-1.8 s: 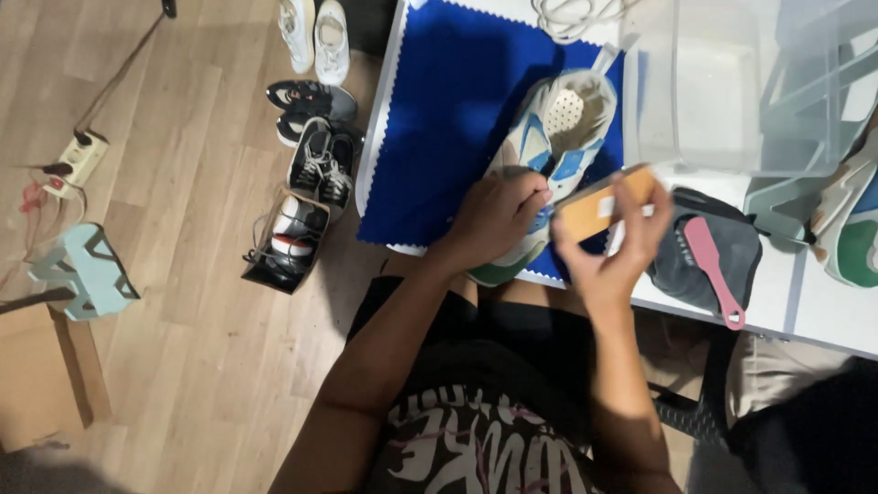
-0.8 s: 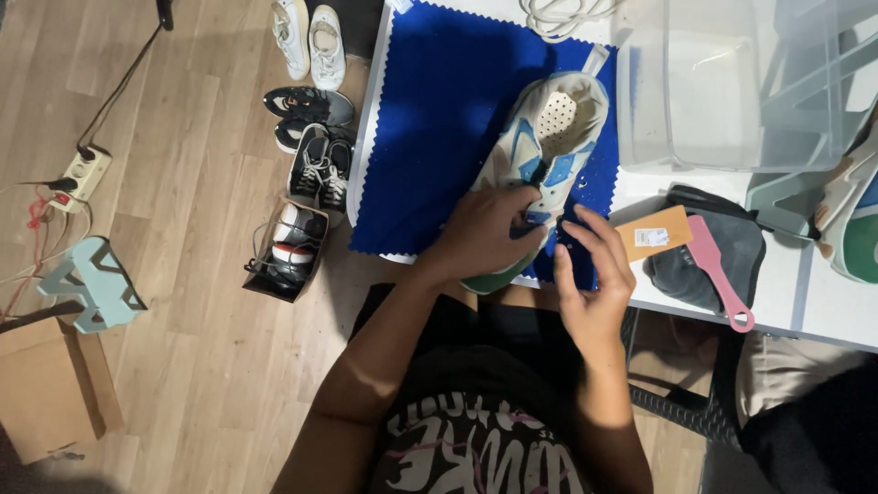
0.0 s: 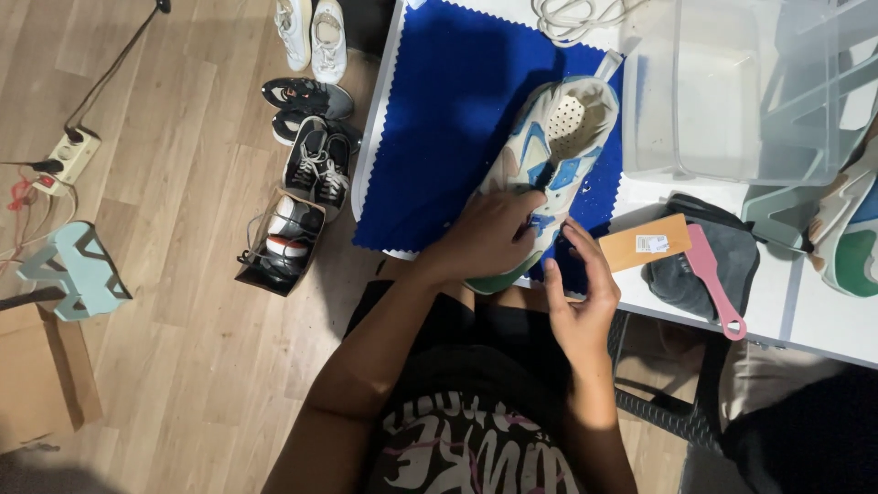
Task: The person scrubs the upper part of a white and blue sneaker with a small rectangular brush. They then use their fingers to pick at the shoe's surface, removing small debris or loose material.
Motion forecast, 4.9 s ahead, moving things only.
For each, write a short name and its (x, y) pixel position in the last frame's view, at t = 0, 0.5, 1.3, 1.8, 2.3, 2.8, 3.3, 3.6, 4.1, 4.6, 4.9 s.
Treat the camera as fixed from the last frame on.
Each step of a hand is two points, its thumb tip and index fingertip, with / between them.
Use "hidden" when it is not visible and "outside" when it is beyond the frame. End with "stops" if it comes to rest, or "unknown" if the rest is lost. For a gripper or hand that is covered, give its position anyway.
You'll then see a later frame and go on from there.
left hand: (532, 227)/(545, 206) (548, 220)/(536, 222) (553, 223)/(540, 213) (549, 219)/(536, 222) (549, 213)/(535, 222) (552, 214)/(542, 220) (548, 222)/(540, 223) (544, 224)/(535, 224) (540, 220)/(533, 223) (544, 227)/(532, 225) (543, 224)/(536, 219)
right hand: (550, 259)/(566, 230) (546, 258)/(559, 230) (542, 259)/(559, 226) (540, 262)/(554, 232) (539, 262)/(552, 231) (569, 247)/(570, 222) (580, 171)/(579, 176) (583, 202)/(586, 218) (546, 236)/(550, 228) stops

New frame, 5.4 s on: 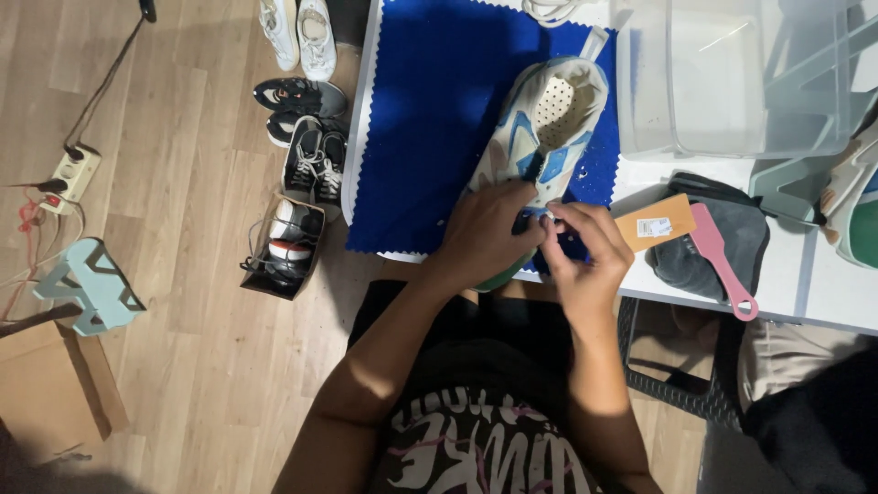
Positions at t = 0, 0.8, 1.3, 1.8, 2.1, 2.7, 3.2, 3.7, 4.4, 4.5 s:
left hand: (542, 214)/(532, 212) (539, 220)/(543, 209) (540, 221)/(538, 212) (545, 210)/(525, 224) (543, 212)/(531, 225) (543, 215)/(543, 211) (542, 193)/(546, 191) stops
right hand: (543, 212)/(546, 207) (542, 209)/(554, 211) (547, 206)/(554, 208) (562, 217)/(552, 219) (561, 221)/(557, 224) (550, 224)/(554, 215) (549, 226)/(554, 219) (541, 227)/(543, 225) (543, 228)/(543, 228) (542, 225)/(547, 221)

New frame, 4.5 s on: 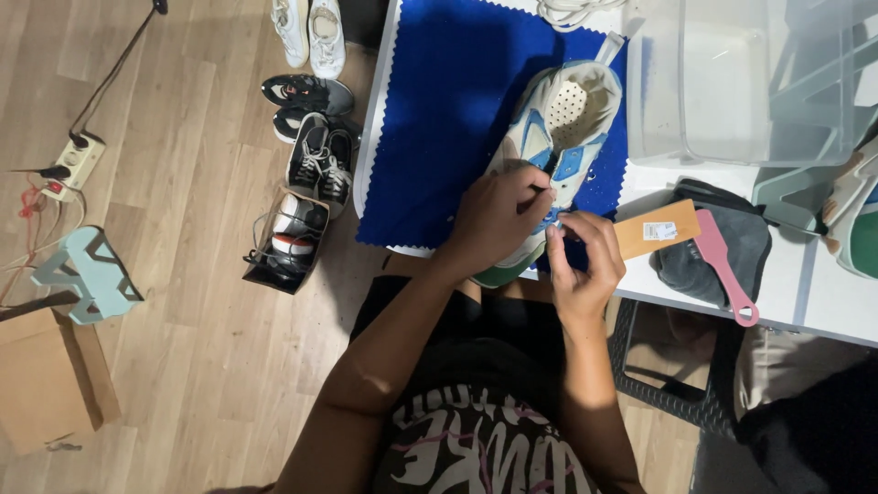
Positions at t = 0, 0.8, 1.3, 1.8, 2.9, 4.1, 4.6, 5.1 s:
left hand: (552, 190)/(553, 191) (552, 191)/(553, 188) (545, 186)/(555, 189) (538, 222)/(562, 185) (544, 218)/(566, 186) (561, 199)/(551, 203) (549, 212)/(549, 214) (554, 204)/(534, 219)

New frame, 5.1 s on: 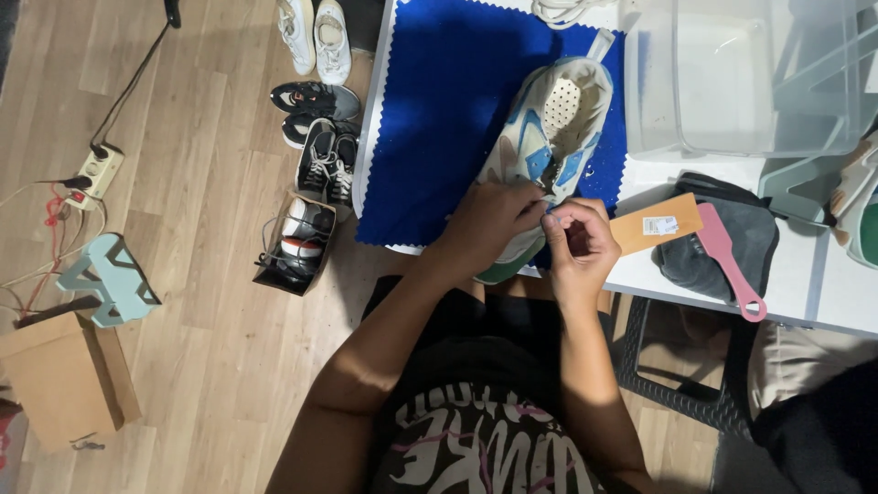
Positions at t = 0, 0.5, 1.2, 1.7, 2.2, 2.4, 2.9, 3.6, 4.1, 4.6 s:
left hand: (549, 201)/(531, 216) (542, 213)/(551, 214) (540, 206)/(542, 214) (570, 202)/(571, 210) (536, 197)/(531, 185) (550, 215)/(540, 205) (543, 212)/(537, 213) (545, 216)/(538, 211) (550, 212)/(544, 203) (552, 226)/(547, 214)

